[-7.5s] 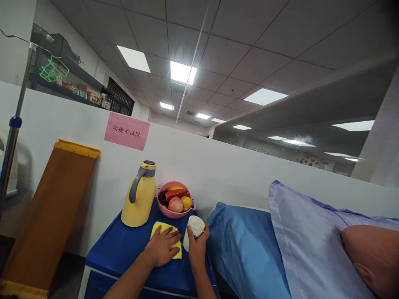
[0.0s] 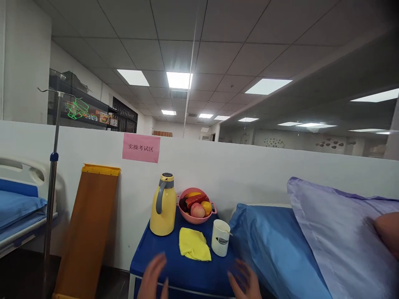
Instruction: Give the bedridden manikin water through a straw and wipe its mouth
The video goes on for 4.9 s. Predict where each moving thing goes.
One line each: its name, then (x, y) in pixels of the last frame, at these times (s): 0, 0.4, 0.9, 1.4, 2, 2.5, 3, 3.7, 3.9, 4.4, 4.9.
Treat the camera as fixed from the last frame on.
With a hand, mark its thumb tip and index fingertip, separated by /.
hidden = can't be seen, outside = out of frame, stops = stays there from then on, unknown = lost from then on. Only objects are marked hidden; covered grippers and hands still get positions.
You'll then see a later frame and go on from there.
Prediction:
yellow thermos jug with grey handle: (163, 207) (165, 205) (164, 211) (162, 219) (119, 230) hidden hidden hidden hidden hidden hidden
white cup with straw: (221, 238) (220, 235) (220, 237) (236, 260) outside outside hidden hidden hidden hidden hidden
left hand: (169, 274)/(172, 255) (164, 195)/(160, 190) unknown
right hand: (228, 270)/(237, 261) (213, 239)/(226, 233) (213, 234)/(223, 232) (228, 257)/(235, 245) outside/(236, 242) outside unknown

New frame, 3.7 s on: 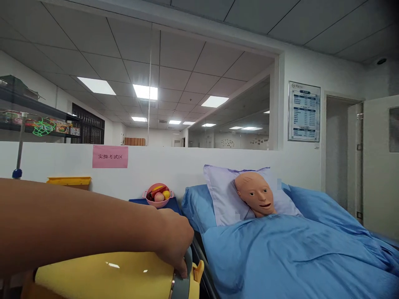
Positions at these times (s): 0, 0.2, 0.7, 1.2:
right hand: (243, 181)/(246, 168) (243, 182)/(248, 168) (217, 203)/(217, 198) (191, 237)/(195, 221)

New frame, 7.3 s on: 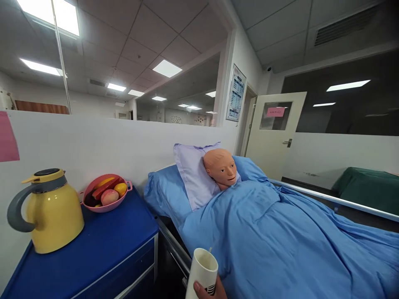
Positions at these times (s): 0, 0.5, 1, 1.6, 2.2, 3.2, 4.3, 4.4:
white cup with straw: hidden (228, 237) (252, 215) (245, 199) (247, 201) stops
yellow cloth: hidden hidden (202, 237) (223, 210) (224, 211) stops

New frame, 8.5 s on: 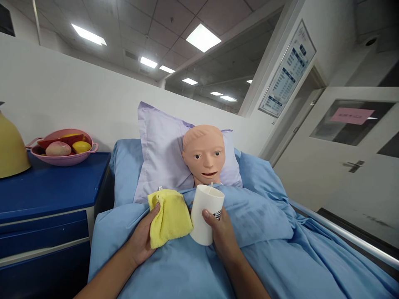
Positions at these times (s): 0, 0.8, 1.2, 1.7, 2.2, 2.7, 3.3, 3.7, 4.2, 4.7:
white cup with straw: (206, 215) (205, 216) (205, 216) (206, 216) (207, 215) (208, 214) (206, 215) (204, 217) (209, 217) (230, 210)
yellow cloth: (170, 217) (169, 217) (169, 217) (169, 217) (169, 217) (169, 217) (169, 217) (168, 217) (171, 215) (225, 176)
left hand: (161, 205)/(172, 203) (160, 206)/(171, 203) (161, 206)/(172, 204) (161, 206)/(171, 204) (161, 206)/(171, 203) (161, 206)/(171, 204) (162, 206)/(171, 204) (162, 206)/(171, 204) (169, 205)/(168, 199) (226, 184)/(239, 177)
right hand: (202, 208)/(201, 195) (201, 209)/(199, 197) (201, 209)/(199, 198) (201, 208)/(199, 199) (204, 207)/(200, 198) (208, 203)/(201, 200) (205, 206)/(200, 199) (202, 209)/(197, 199) (203, 211)/(206, 197) (234, 198)/(233, 192)

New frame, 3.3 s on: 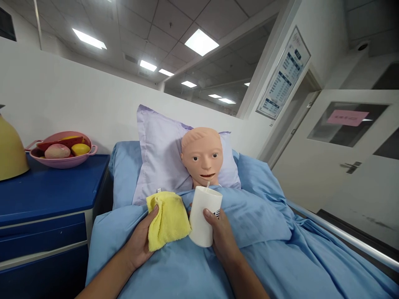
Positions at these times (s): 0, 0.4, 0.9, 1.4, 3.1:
white cup with straw: (204, 217) (203, 219) (208, 218) (229, 212) hidden
yellow cloth: (168, 219) (167, 219) (170, 217) (223, 178) (219, 178)
left hand: (161, 207)/(170, 206) (161, 208)/(170, 206) (168, 206)/(167, 200) (224, 186)/(237, 178) (222, 187)/(230, 181)
right hand: (204, 207)/(199, 201) (201, 210)/(196, 201) (202, 212)/(204, 199) (232, 200)/(231, 193) unknown

